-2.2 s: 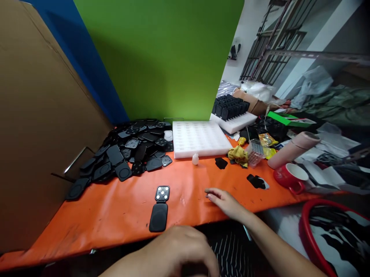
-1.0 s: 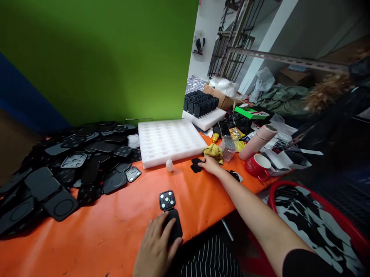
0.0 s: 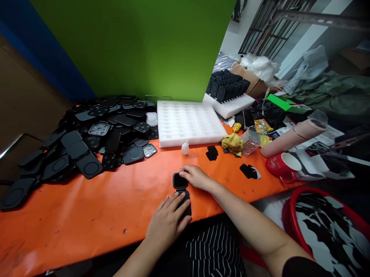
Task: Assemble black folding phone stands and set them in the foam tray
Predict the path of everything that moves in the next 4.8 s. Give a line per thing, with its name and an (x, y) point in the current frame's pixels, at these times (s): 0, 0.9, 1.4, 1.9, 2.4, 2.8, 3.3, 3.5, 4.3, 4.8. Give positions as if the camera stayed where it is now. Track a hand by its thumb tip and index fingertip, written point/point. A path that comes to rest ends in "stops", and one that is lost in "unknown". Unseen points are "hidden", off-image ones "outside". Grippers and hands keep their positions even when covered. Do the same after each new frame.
black folding phone stand: (182, 192) (182, 194) (174, 204) (167, 130) (161, 91) (161, 92) (164, 96) stops
black square cover pad: (180, 181) (180, 180) (173, 190) hidden hidden hidden hidden hidden hidden hidden
black folding phone stand: hidden hidden hidden hidden hidden hidden hidden hidden (169, 179) (150, 191)
left hand: (186, 217)/(191, 201) (187, 217)/(191, 201) (173, 197)/(164, 179) (161, 148)/(162, 142) (169, 155)/(169, 141) (169, 156)/(170, 141) (169, 157)/(170, 142) (168, 157)/(169, 142) (165, 202)/(164, 183) (159, 200)/(157, 184)
right hand: (181, 173)/(182, 177) (188, 174)/(183, 172) (178, 181)/(177, 180) (182, 133)/(171, 129) (164, 85)/(162, 85) (163, 85)/(161, 85) (151, 99)/(141, 92) (141, 105)/(129, 98) (178, 177)/(176, 181) (213, 234)/(210, 239)

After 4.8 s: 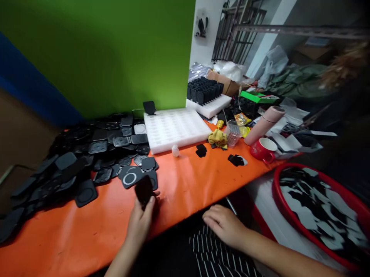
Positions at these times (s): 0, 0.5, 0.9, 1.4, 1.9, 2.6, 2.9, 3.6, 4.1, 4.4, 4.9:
black folding phone stand: (145, 193) (172, 208) (175, 207) (167, 207) (169, 198) (168, 201) (169, 206) (172, 198) (169, 206) (169, 206) (171, 202)
stack of small silver magnets: hidden hidden (182, 202) (168, 204) (173, 198) (179, 204) (174, 194) (177, 204) (174, 195) (174, 197) (177, 201)
left hand: (154, 199)/(152, 186) (175, 206)/(177, 199) (177, 221)/(178, 202) (171, 219)/(167, 196) (173, 217)/(174, 200) (174, 212)/(172, 193) (176, 214)/(173, 197) (175, 214)/(178, 201) (176, 215)/(171, 196) (176, 213)/(169, 192) (174, 217)/(178, 204)
right hand: (207, 218)/(206, 224) (228, 197)/(227, 204) (186, 204)/(182, 209) (170, 203)/(170, 209) (168, 209)/(172, 205) (169, 207)/(171, 210) (176, 193)/(174, 201) (170, 205)/(174, 208) (177, 197)/(174, 198) (176, 199)/(173, 200) (171, 209)/(176, 207)

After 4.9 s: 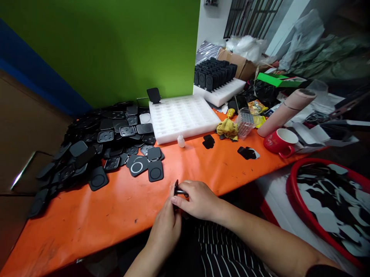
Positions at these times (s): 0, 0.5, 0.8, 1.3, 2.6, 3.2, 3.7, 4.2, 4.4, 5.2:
black folding phone stand: (176, 192) (176, 198) (176, 195) (178, 201) (180, 191) (180, 200) (180, 195) (176, 196) (177, 197) (171, 184)
left hand: (179, 207)/(182, 195) (182, 201)/(179, 187) (180, 206)/(176, 185) (184, 205)/(180, 189) (184, 203)/(183, 185) (186, 202)/(182, 188) (182, 205)/(179, 185) (184, 203)/(180, 187) (186, 203)/(182, 191) (181, 198)/(187, 188)
right hand: (175, 200)/(180, 198) (183, 185)/(179, 190) (181, 189)/(180, 194) (182, 185)/(179, 195) (178, 201)/(185, 204) (184, 187)/(182, 196) (186, 191)/(185, 196) (181, 199)/(182, 198) (188, 191)/(183, 198) (190, 196)/(185, 198)

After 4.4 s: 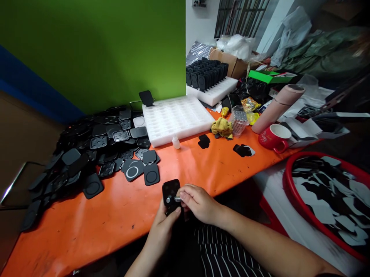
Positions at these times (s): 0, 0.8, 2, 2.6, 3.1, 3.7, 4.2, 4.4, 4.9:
black folding phone stand: (173, 201) (166, 189) stops
stack of small silver magnets: (179, 199) (183, 195) (181, 195) (180, 194) (184, 192) (180, 196) stops
left hand: (181, 206)/(178, 194) (176, 201)/(182, 191) (177, 197)/(180, 202) (176, 195)/(179, 199) (179, 198)/(181, 205) (177, 200)/(182, 194) (178, 200)/(182, 202) (176, 201)/(180, 201) (175, 203)/(180, 200)
right hand: (182, 193)/(178, 201) (185, 198)/(180, 201) (184, 197)/(185, 195) (183, 196)/(181, 194) (186, 194)/(181, 192) (185, 199)/(180, 198) (185, 199)/(181, 198) (184, 199)/(181, 199) (183, 196)/(186, 207)

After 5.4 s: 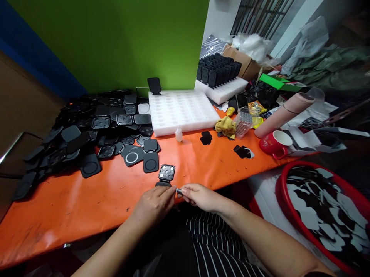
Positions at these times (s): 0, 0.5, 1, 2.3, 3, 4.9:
stack of small silver magnets: (179, 190) (179, 191) (178, 195) (178, 198) (178, 200) (181, 178)
left hand: (171, 196)/(177, 189) (174, 193)/(178, 192) (173, 197)/(177, 194) (177, 198)/(178, 205) (174, 199)/(175, 204) (109, 246)/(112, 250)
right hand: (181, 189)/(187, 200) (182, 191)/(184, 200) (181, 192)/(182, 204) (182, 200)/(181, 201) (183, 203)/(178, 201) (182, 181)/(179, 179)

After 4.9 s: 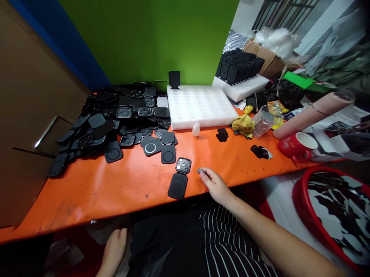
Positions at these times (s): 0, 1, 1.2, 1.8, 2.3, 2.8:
black folding phone stand: (180, 178) (190, 174) (190, 175) (187, 182) (187, 175) (184, 189)
left hand: (127, 227)/(130, 231) (192, 181)/(191, 163) (188, 186)/(191, 165) (195, 185)/(189, 171) (191, 187)/(190, 169) (194, 188)/(188, 176)
right hand: (202, 174)/(197, 171) (201, 167)/(195, 171) (201, 169)/(197, 174) (197, 169)/(192, 177) (190, 182)/(192, 180) (198, 171)/(192, 179)

